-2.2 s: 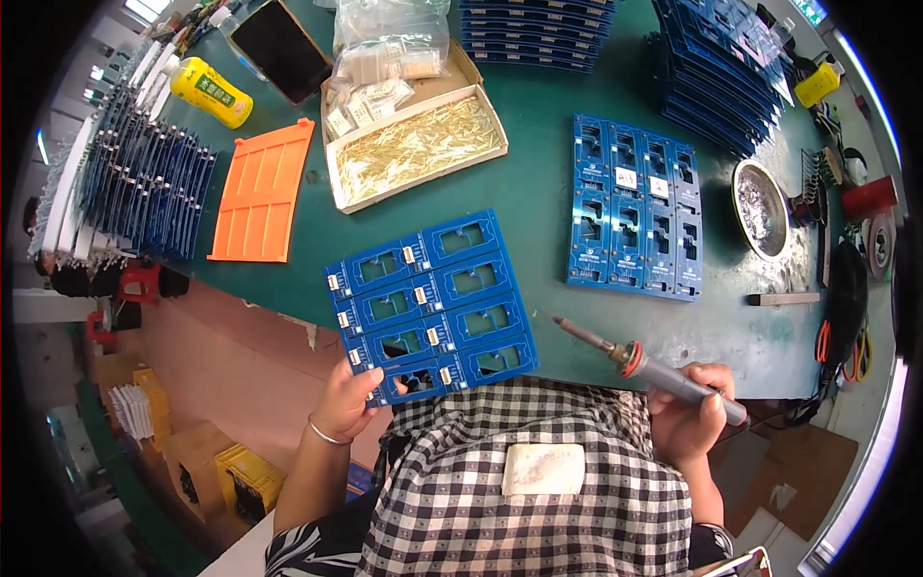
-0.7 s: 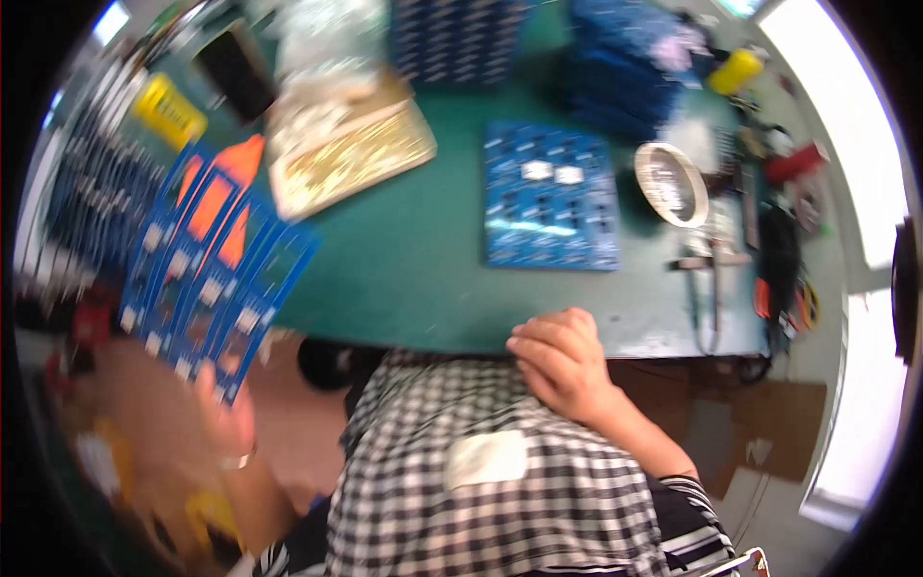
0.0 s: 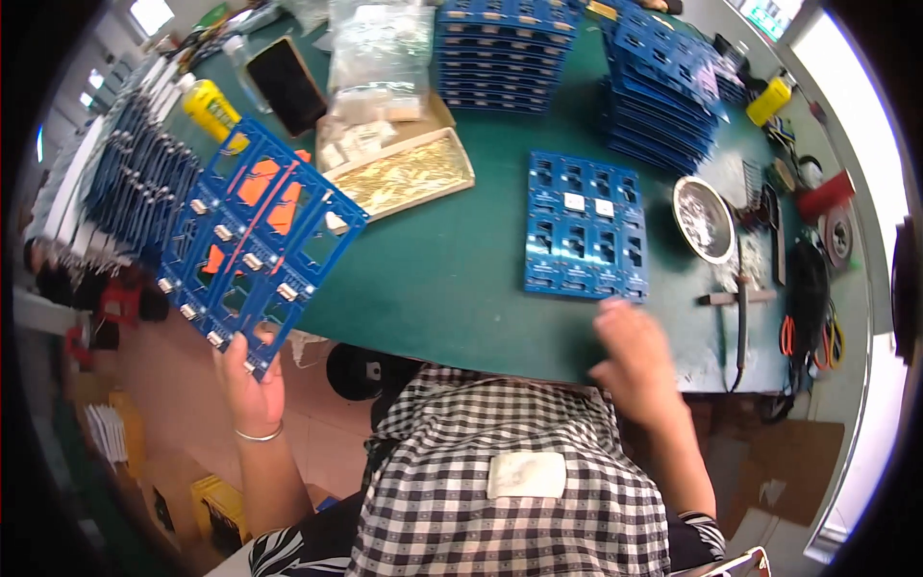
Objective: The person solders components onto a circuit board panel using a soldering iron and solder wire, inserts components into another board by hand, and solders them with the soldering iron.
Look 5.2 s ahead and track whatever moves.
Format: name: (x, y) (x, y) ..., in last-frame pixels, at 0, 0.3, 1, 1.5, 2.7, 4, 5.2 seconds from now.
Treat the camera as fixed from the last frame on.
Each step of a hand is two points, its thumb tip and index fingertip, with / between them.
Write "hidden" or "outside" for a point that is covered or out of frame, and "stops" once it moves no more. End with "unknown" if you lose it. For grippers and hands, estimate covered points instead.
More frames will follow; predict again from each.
blue circuit board panel with white connectors: (257, 245) (252, 272) (258, 264) (257, 260) (364, 299) (418, 341) (417, 335)
left hand: (233, 336)/(232, 309) (234, 358)/(229, 328) (239, 348)/(234, 318) (235, 348)/(234, 326) (329, 366)/(340, 348) (364, 392)/(374, 375) (368, 385)/(378, 371)
right hand: (597, 369)/(598, 321) (476, 393)/(448, 372) (460, 244)/(464, 247) (509, 223)/(508, 217) (441, 197)/(439, 188) (496, 353)/(496, 347) (495, 374)/(491, 362)

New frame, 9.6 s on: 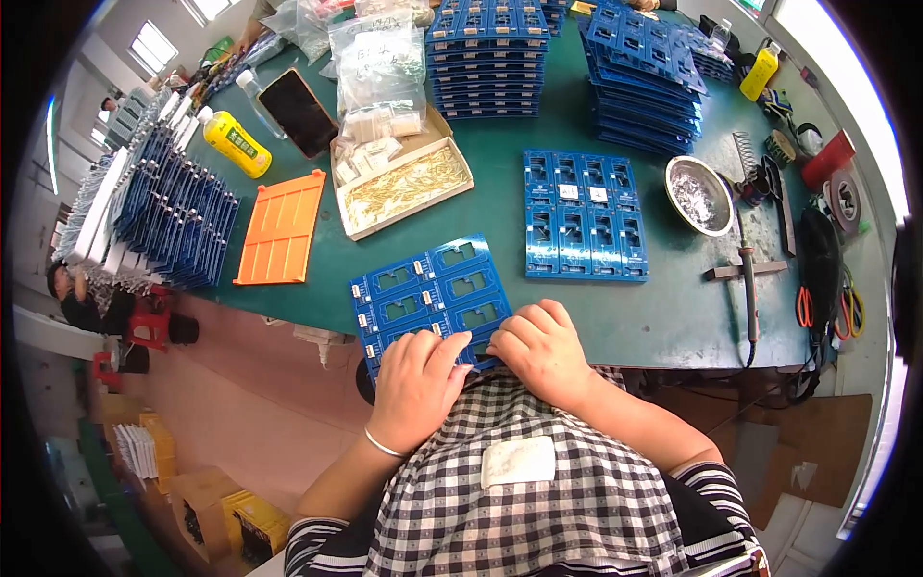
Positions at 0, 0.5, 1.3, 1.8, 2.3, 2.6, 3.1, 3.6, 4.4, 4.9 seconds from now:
blue circuit board panel with white connectors: (434, 310) (435, 307) (434, 306) (439, 306) (441, 307) (444, 307) (452, 265) (402, 272) (439, 274) (440, 279)
small gold pin: hidden hidden (486, 345) hidden hidden hidden hidden hidden (457, 339) (471, 342)
left hand: (461, 374)/(461, 340) (462, 366)/(466, 350) (473, 351)/(477, 340) (476, 361)/(477, 345) (474, 355)/(476, 348) (474, 354)/(477, 348) (454, 309)/(450, 304) (396, 315)/(395, 311) (442, 345)/(435, 342) (452, 345)/(445, 306)
right hand: (498, 351)/(503, 345) (503, 352)/(499, 342) (500, 348)/(505, 337) (515, 338)/(523, 329) (512, 345)/(518, 337) (518, 350)/(524, 339) (496, 359)/(494, 294) (444, 370)/(411, 299) (476, 384)/(472, 334) (497, 370)/(484, 329)

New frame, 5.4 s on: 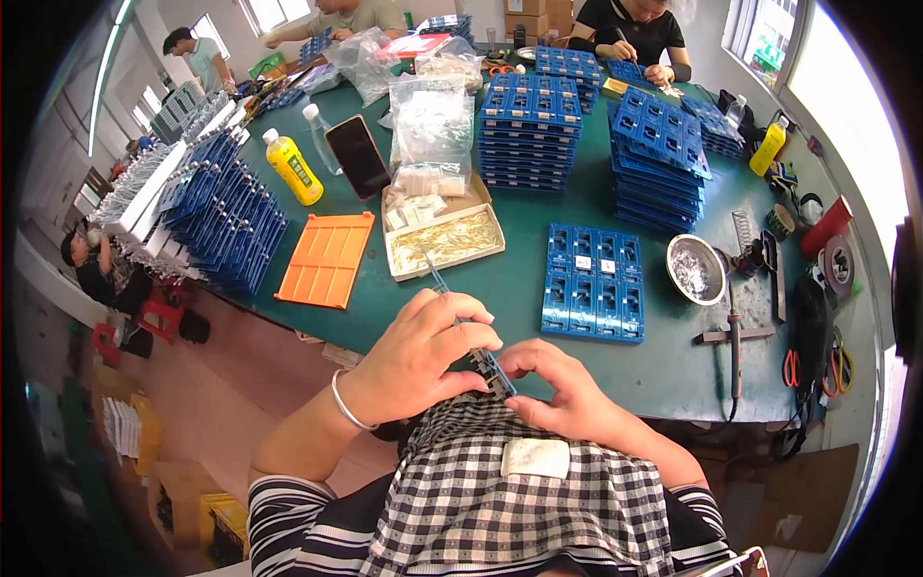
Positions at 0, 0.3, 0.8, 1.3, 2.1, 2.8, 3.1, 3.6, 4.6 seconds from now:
grey and red soldering iron: (736, 339) (736, 339) (736, 339) (736, 350) (615, 407) (614, 420) stops
left hand: (476, 386)/(496, 343) (482, 380)/(502, 340) (472, 383)/(484, 340) (468, 390)/(479, 349) (444, 391)/(453, 363) (448, 388)/(454, 356) stops
right hand: (510, 404)/(501, 367) (513, 401)/(504, 365) (680, 354)/(667, 342) (745, 375)/(738, 360) (597, 446)/(606, 407) (571, 453)/(594, 422) (570, 452)/(593, 420) (568, 451)/(587, 421) (566, 451)/(587, 424)

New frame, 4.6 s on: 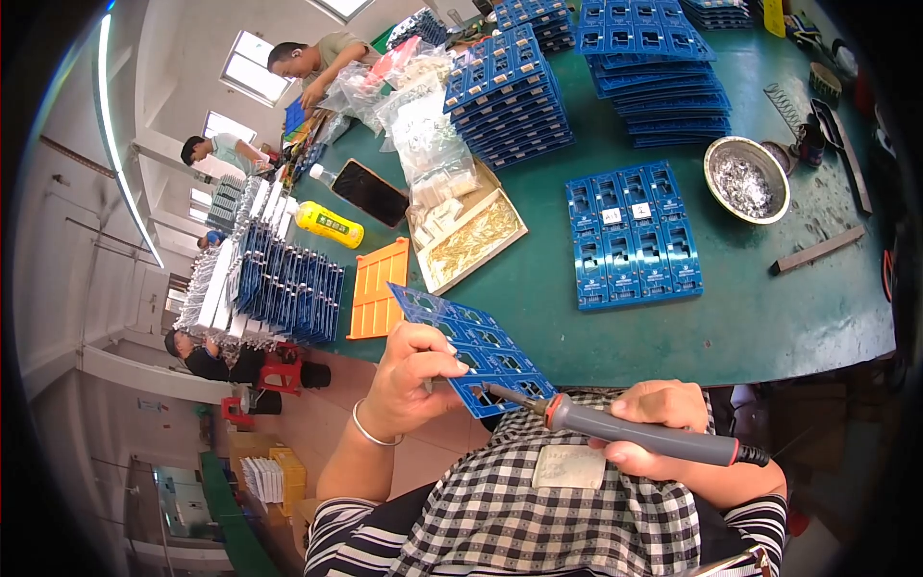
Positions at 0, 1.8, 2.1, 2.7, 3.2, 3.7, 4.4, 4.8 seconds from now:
blue circuit board panel with white connectors: (472, 348) (474, 347) (474, 346) (476, 342) (488, 334) (471, 326) (435, 340) (472, 334)
grey and red soldering iron: (610, 426) (598, 456) (606, 446) (573, 348) (555, 355) (549, 319) (459, 307) (607, 284)
left hand: (476, 397)/(462, 369) (475, 398)/(462, 367) (477, 398)/(464, 367) (496, 387)/(492, 342) (506, 377)/(509, 331) (417, 312)/(397, 276) (394, 343)/(384, 334) (421, 368)/(415, 372)
right hand: (588, 457)/(618, 421) (566, 480)/(601, 441) (579, 475)/(613, 436) (561, 414)/(577, 373) (550, 391)/(554, 371) (543, 354)/(543, 335) (502, 341)/(485, 326) (603, 309)/(620, 276)

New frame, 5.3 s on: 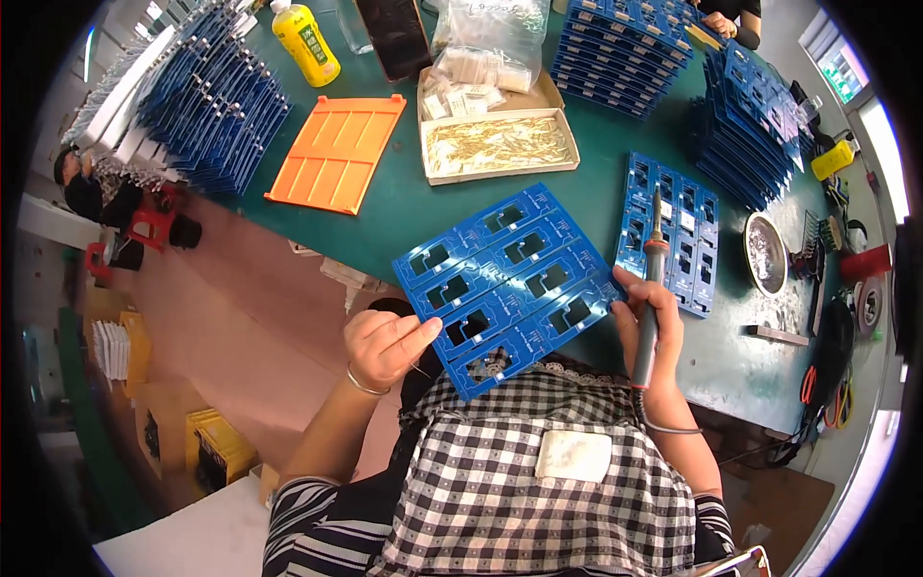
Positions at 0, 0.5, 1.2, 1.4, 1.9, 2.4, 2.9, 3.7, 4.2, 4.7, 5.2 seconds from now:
blue circuit board panel with white connectors: (508, 286) (510, 268) (506, 271) (510, 272) (525, 273) stops
grey and red soldering iron: (653, 281) (628, 234) (660, 249) (655, 266) (697, 312) (664, 398) (648, 412) (644, 409) stops
left hand: (429, 327)/(438, 323) (454, 333)/(466, 328) (426, 318)/(428, 307) (448, 330)/(441, 302) (498, 363)/(503, 343) (503, 355)/(511, 344) stops
right hand: (613, 306)/(631, 290) (609, 259)/(609, 239) (632, 297)/(644, 268) (645, 303)/(648, 287) (669, 376)/(683, 331) (675, 424)/(666, 395) (647, 440)/(641, 415) (651, 447)/(634, 414) (648, 441)/(633, 410) stops

